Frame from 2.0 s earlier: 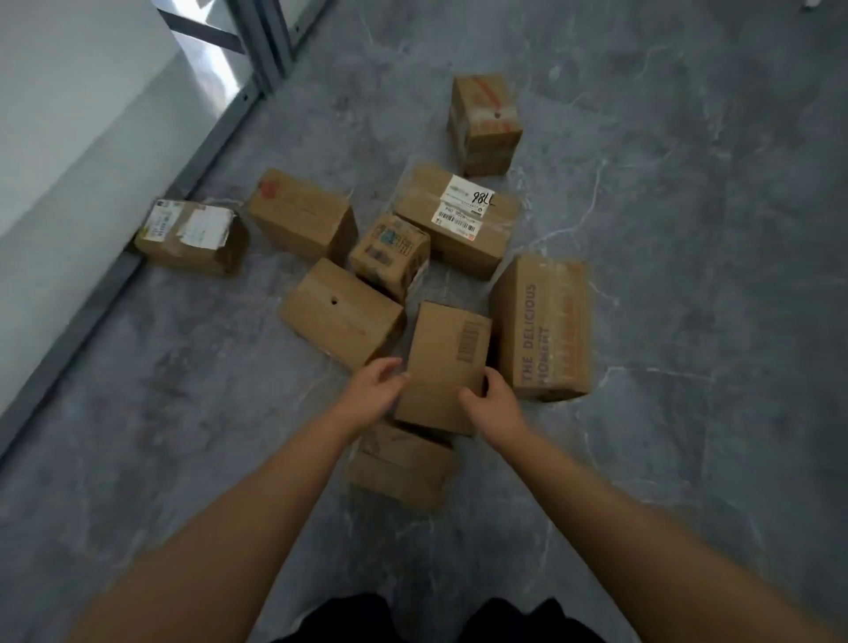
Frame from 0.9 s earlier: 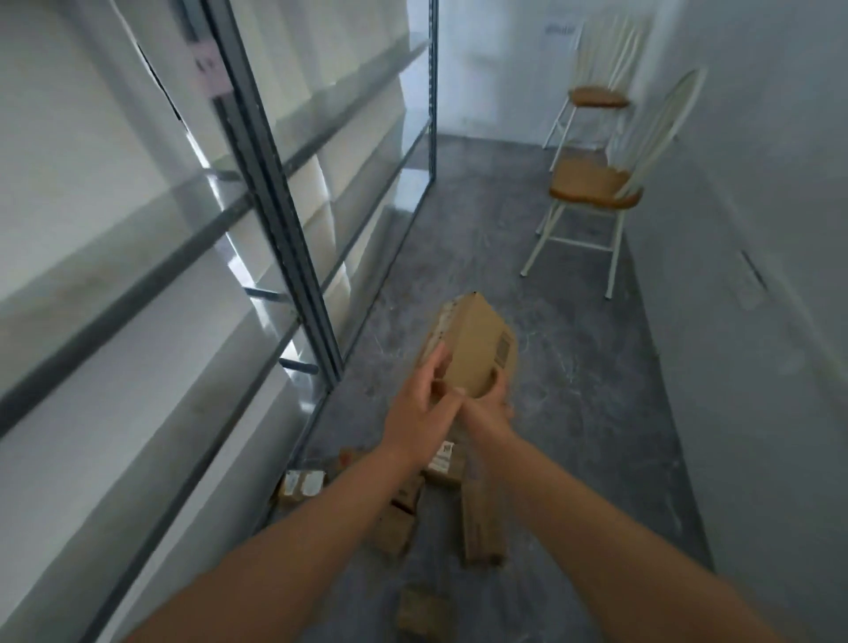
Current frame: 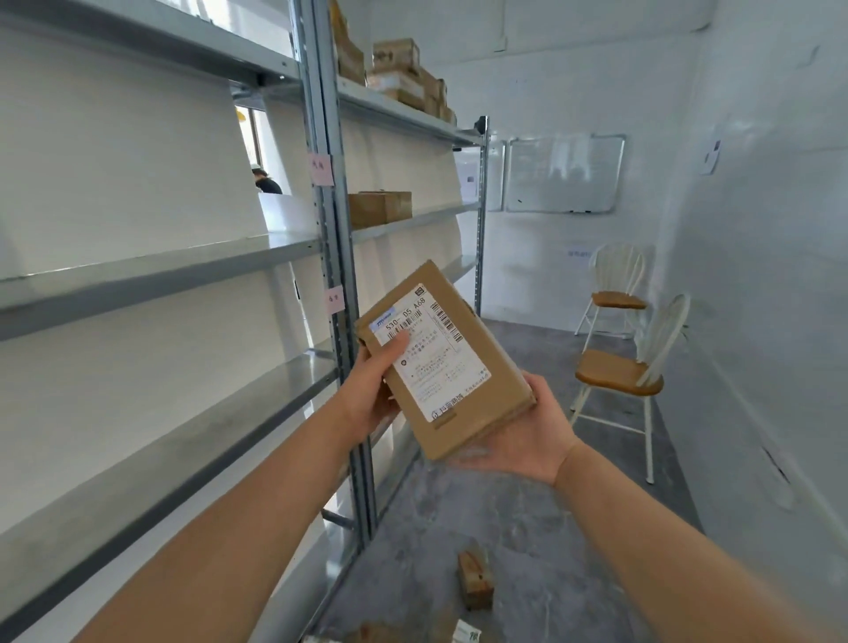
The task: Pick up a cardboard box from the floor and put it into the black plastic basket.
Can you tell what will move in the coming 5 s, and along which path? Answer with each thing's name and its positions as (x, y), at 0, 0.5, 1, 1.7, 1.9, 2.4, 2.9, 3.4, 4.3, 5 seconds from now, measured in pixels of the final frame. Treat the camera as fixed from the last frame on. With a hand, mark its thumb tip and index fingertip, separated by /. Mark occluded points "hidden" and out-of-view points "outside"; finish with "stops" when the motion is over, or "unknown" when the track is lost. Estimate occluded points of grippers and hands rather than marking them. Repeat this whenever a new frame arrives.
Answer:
small cardboard box with white shipping label: (443, 361) (351, 368) (167, 395) outside hidden hidden hidden hidden hidden hidden
left hand: (414, 334)/(416, 335) (306, 341)/(326, 330) (56, 378)/(127, 358) unknown
right hand: (504, 370)/(447, 383) (381, 370)/(370, 345) (203, 364)/(213, 325) outside unknown

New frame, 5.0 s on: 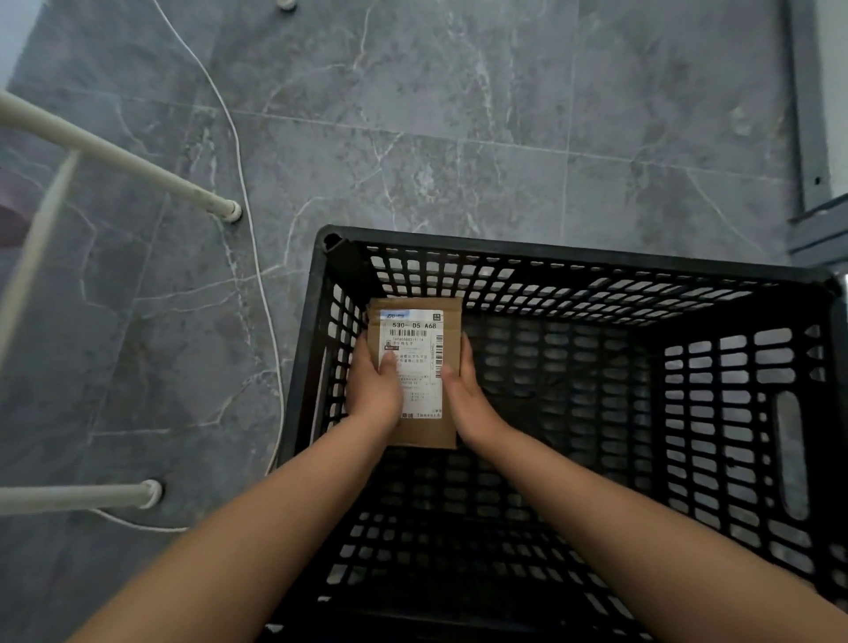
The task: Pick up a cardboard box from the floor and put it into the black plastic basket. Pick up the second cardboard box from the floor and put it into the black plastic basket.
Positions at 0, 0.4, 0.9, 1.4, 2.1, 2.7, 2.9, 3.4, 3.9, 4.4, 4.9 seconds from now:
left hand: (386, 345)/(373, 325) (403, 376)/(390, 363) unknown
right hand: (436, 360)/(456, 326) (483, 362)/(507, 334) unknown

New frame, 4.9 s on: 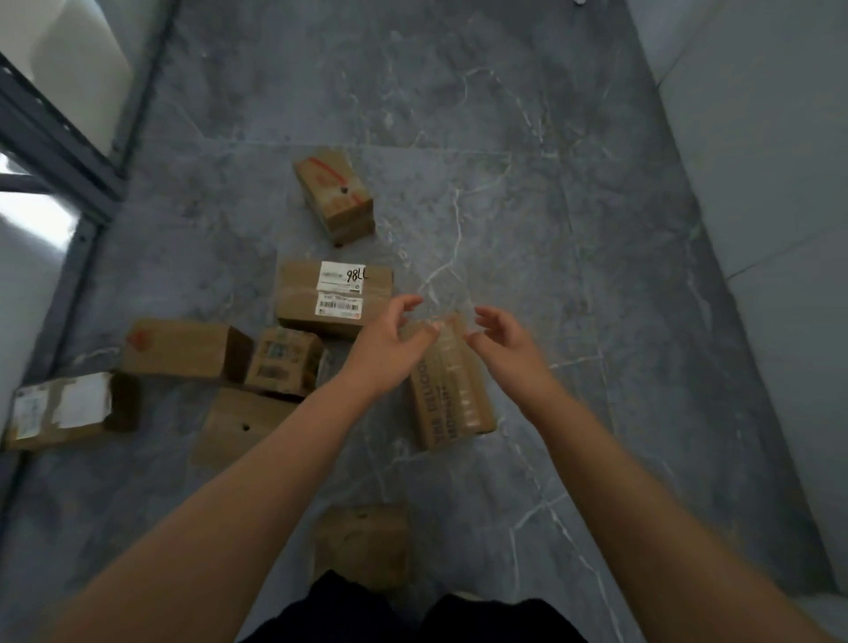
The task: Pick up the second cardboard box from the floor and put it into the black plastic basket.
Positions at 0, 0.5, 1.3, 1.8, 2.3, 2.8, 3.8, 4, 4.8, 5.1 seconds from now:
cardboard box with red and blue print: (448, 382) (438, 350) hidden hidden hidden hidden hidden hidden hidden hidden
left hand: (443, 322)/(425, 298) (458, 354)/(411, 345) unknown
right hand: (466, 335)/(473, 312) (448, 388)/(470, 351) unknown

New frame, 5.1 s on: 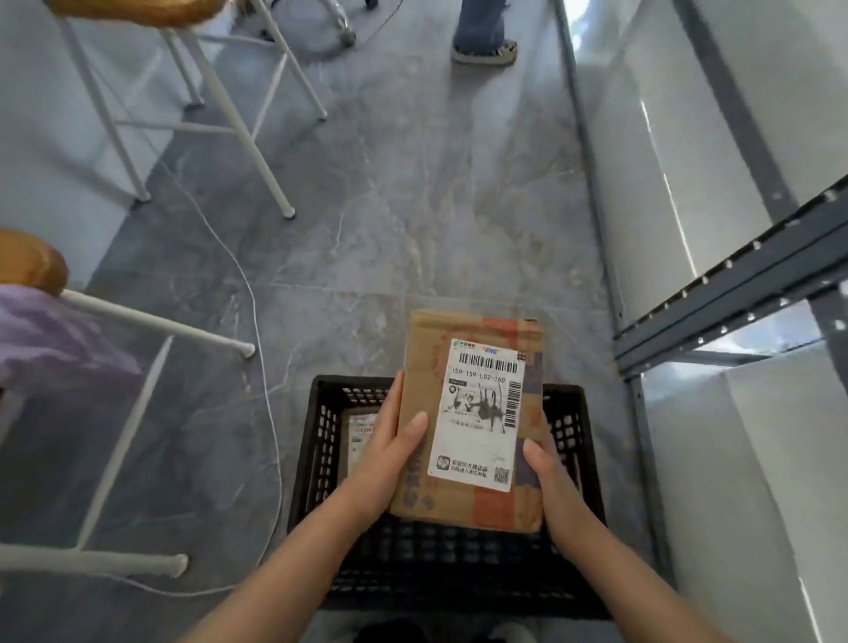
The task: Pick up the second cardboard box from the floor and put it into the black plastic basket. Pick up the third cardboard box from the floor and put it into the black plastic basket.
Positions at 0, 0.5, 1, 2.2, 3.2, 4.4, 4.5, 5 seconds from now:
cardboard box with red and blue print: (470, 420) (458, 484) (440, 457) (436, 396) hidden hidden hidden hidden
left hand: (440, 415)/(412, 362) (423, 475)/(402, 444) (411, 451)/(399, 429) (413, 389)/(399, 369) unknown
right hand: (517, 447)/(498, 407) (473, 500)/(469, 474) (462, 459)/(466, 436) (456, 393)/(462, 381) unknown

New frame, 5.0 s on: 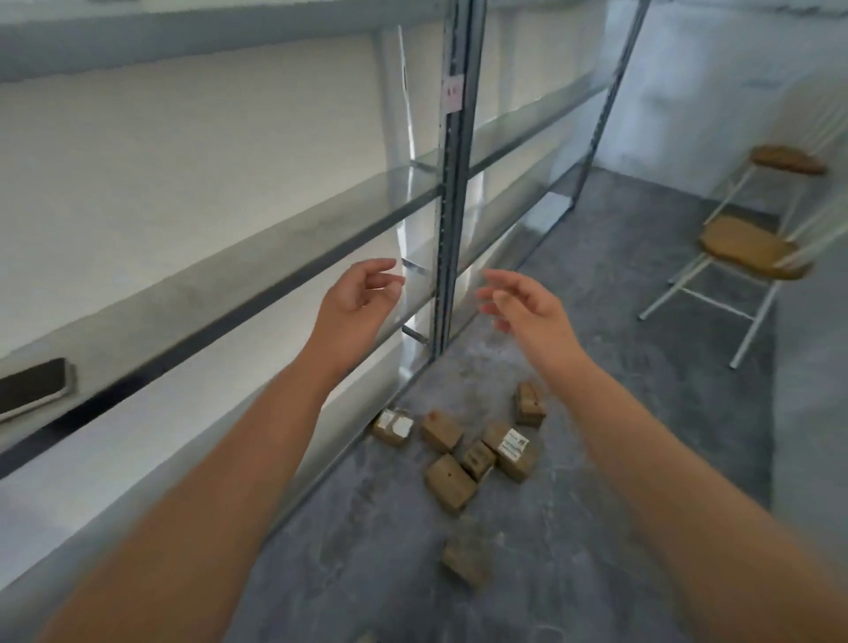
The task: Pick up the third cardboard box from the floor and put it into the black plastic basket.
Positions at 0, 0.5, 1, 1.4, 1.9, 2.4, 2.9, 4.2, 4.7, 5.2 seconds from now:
taped cardboard box with handwritten number on label: (510, 448) (510, 448) (510, 448) (510, 448) (517, 446) (550, 361) (611, 179) outside hidden hidden
left hand: (398, 285)/(400, 262) (538, 244)/(545, 233) (523, 359)/(525, 352) (510, 417)/(512, 411) (509, 431)/(498, 419) (540, 336)/(546, 329) (590, 166)/(553, 129) outside unknown
right hand: (498, 292)/(484, 276) (597, 273)/(591, 260) (571, 382)/(570, 372) (540, 438)/(540, 431) (530, 453)/(544, 447) (572, 370)/(597, 370) (608, 194)/(609, 200) outside unknown

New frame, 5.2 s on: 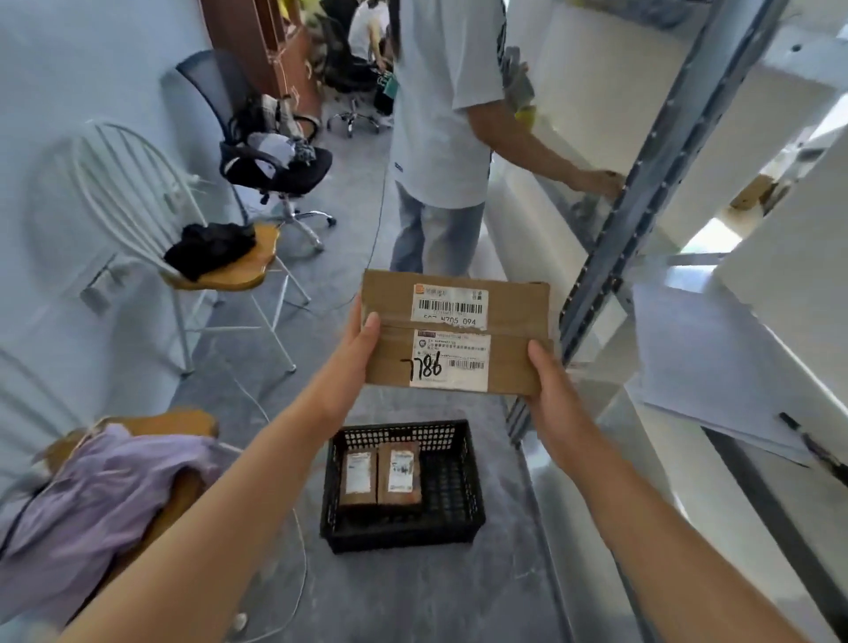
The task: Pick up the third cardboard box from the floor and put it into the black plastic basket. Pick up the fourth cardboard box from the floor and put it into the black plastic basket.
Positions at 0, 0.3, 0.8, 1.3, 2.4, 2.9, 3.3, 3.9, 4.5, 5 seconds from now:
taped cardboard box with handwritten number on label: (454, 333) (408, 337) (418, 428) (438, 466) (439, 456) (439, 456) (439, 456) hidden hidden hidden
left hand: (380, 309)/(389, 292) (359, 322)/(353, 305) (393, 422)/(386, 407) (422, 484)/(420, 488) (430, 457)/(429, 453) (473, 254)/(475, 238) (551, 198)/(560, 180) outside unknown
right hand: (526, 338)/(504, 337) (449, 346)/(444, 340) (440, 430)/(443, 431) (444, 442)/(446, 432) (440, 438)/(443, 426) (510, 257)/(508, 244) (615, 221)/(619, 202) outside unknown

